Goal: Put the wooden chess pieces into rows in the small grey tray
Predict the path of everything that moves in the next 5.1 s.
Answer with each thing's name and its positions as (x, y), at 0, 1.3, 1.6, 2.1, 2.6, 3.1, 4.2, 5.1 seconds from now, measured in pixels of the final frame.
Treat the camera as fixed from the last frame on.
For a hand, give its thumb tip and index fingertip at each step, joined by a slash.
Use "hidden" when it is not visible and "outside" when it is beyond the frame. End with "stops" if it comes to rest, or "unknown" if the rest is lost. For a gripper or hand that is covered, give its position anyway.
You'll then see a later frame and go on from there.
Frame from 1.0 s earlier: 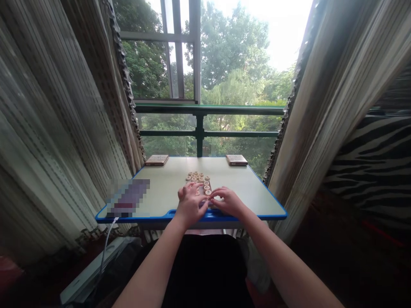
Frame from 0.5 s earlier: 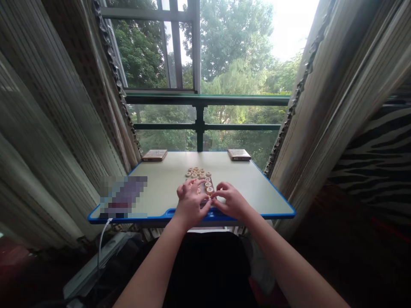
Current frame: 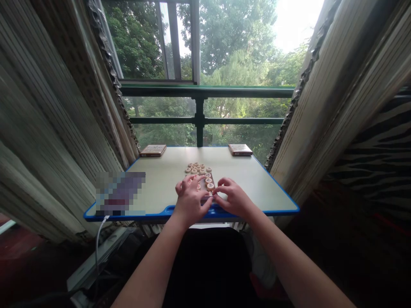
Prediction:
round wooden chess piece with black horse character: hidden hidden hidden hidden (210, 166) (210, 161) (211, 173) (211, 191)
left hand: (211, 198)/(209, 197) (195, 157)/(196, 156) (197, 162)/(198, 161) (196, 164)/(195, 163) (199, 158)/(200, 158) (205, 159)/(205, 158) (211, 175)/(212, 171) (210, 196)/(211, 189)
right hand: (215, 196)/(212, 196) (213, 164)/(208, 163) (207, 165)/(203, 164) (208, 164)/(206, 165) (211, 164)/(207, 164) (209, 161)/(209, 158) (213, 177)/(210, 171) (213, 195)/(212, 189)

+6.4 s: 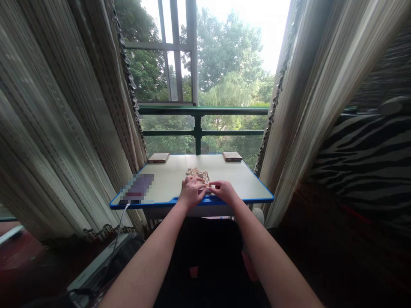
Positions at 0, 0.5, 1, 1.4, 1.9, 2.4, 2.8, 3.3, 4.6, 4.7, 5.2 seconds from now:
left hand: (206, 189)/(207, 187) (207, 191)/(205, 187) (206, 190)/(205, 186) (196, 173)/(197, 171) (198, 169)/(199, 169) (200, 171)/(201, 171) (198, 165)/(199, 167) (198, 165)/(199, 166) (195, 166)/(198, 165) (195, 165)/(198, 165) (193, 163)/(196, 164)
right hand: (210, 188)/(208, 185) (211, 188)/(209, 187) (212, 186)/(210, 185) (215, 170)/(212, 172) (205, 170)/(202, 170) (205, 169)/(203, 170) (204, 170)/(202, 170) (202, 171)/(202, 170) (200, 177)/(200, 175) stops

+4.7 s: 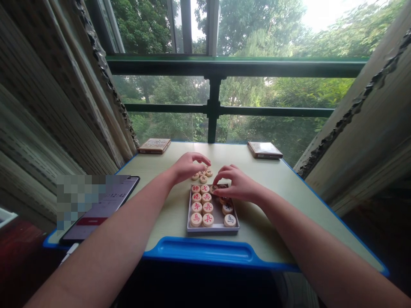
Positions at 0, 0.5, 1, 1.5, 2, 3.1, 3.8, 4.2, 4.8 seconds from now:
round wooden chess piece with black character: hidden hidden (226, 175) (218, 172) (215, 181) (214, 189) stops
round wooden chess piece with black character: hidden hidden hidden hidden hidden hidden (202, 172) (206, 168) (215, 166)
left hand: (206, 167)/(211, 167) (203, 163)/(208, 165) (203, 167)/(207, 167) (218, 169)/(216, 171) (210, 170)/(214, 170) (205, 168)/(210, 168) (203, 173)/(204, 172) (210, 169)/(207, 168) (216, 166)/(214, 165)
right hand: (214, 192)/(213, 187) (215, 190)/(213, 191) (228, 176)/(223, 170) (217, 177)/(218, 171) (215, 186)/(213, 179) (214, 193)/(212, 188) (226, 174)/(223, 175) (224, 171)/(221, 173) (218, 170)/(215, 165)

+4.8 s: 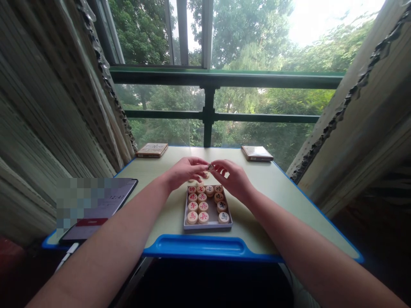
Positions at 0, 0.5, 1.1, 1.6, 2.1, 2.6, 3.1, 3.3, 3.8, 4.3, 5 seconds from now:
round wooden chess piece with black character: (210, 168) (215, 173) (214, 169) (210, 193) (209, 195) (210, 196) (212, 198) stops
left hand: (211, 168)/(209, 166) (213, 175)/(211, 173) (213, 171)/(213, 171) (205, 173)/(207, 172) (207, 176)/(210, 176) (203, 168)/(205, 168) (196, 161)/(198, 162) (197, 161)/(200, 162) (199, 161)/(201, 162) (198, 161)/(200, 162) (200, 184)/(204, 185)
right hand: (213, 171)/(210, 166) (213, 178)/(213, 172) (215, 174)/(211, 167) (209, 195)/(208, 189) (209, 198)/(208, 193) (209, 200)/(210, 195) (210, 200)/(211, 193) (210, 201)/(211, 194) (211, 202)/(212, 196) (213, 201)/(211, 200) (216, 202)/(211, 206)

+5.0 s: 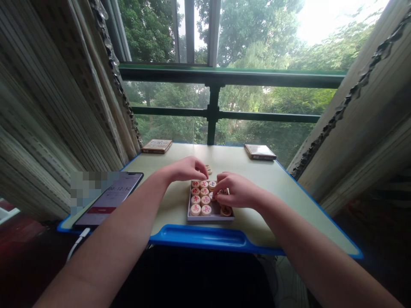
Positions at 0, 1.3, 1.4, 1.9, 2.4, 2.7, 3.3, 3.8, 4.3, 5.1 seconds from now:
round wooden chess piece with black character: (209, 172) (209, 172) (209, 172) (209, 172) (209, 172) (209, 172) (222, 174) (227, 173) (227, 171) (213, 192)
left hand: (204, 178)/(208, 180) (206, 190)/(208, 190) (206, 190)/(208, 190) (210, 178)/(207, 180) (200, 165)/(201, 163) (200, 167)/(199, 166) (201, 168)/(201, 167) (201, 164)/(200, 163) stops
right hand: (219, 195)/(214, 199) (214, 196)/(212, 195) (213, 196)/(212, 194) (214, 195)/(211, 194) (217, 178)/(214, 178) (217, 165)/(209, 172) (226, 171)/(221, 172) (226, 172)/(226, 170) (226, 170)/(224, 170) (212, 195)/(211, 191)

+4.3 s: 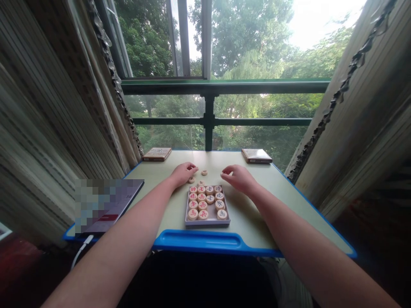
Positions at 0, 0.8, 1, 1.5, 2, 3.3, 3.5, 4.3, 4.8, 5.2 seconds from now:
round wooden chess piece with black character: (223, 175) (209, 197) (209, 197) (209, 197) (209, 197) (210, 197) (210, 197) (210, 197) hidden hidden
round wooden chess piece with black character: (194, 171) (193, 171) (194, 170) (194, 169) (193, 169) (207, 173) (209, 175) (211, 179) (212, 202) (210, 203)
left hand: (198, 168)/(196, 169) (199, 169)/(196, 169) (199, 170)/(197, 168) (199, 169)/(197, 167) (196, 167)/(195, 165) (210, 176)/(208, 171) (211, 179)/(212, 172) (212, 177)/(211, 178) (207, 165)/(200, 172) (206, 164)/(199, 171)
right hand: (222, 174)/(221, 175) (209, 199)/(208, 195) (209, 198)/(207, 195) (210, 200)/(207, 196) (209, 199)/(207, 196) (214, 179)/(212, 170) (212, 180)/(211, 171) (211, 184)/(212, 179) (212, 205)/(211, 198) (210, 207)/(210, 200)

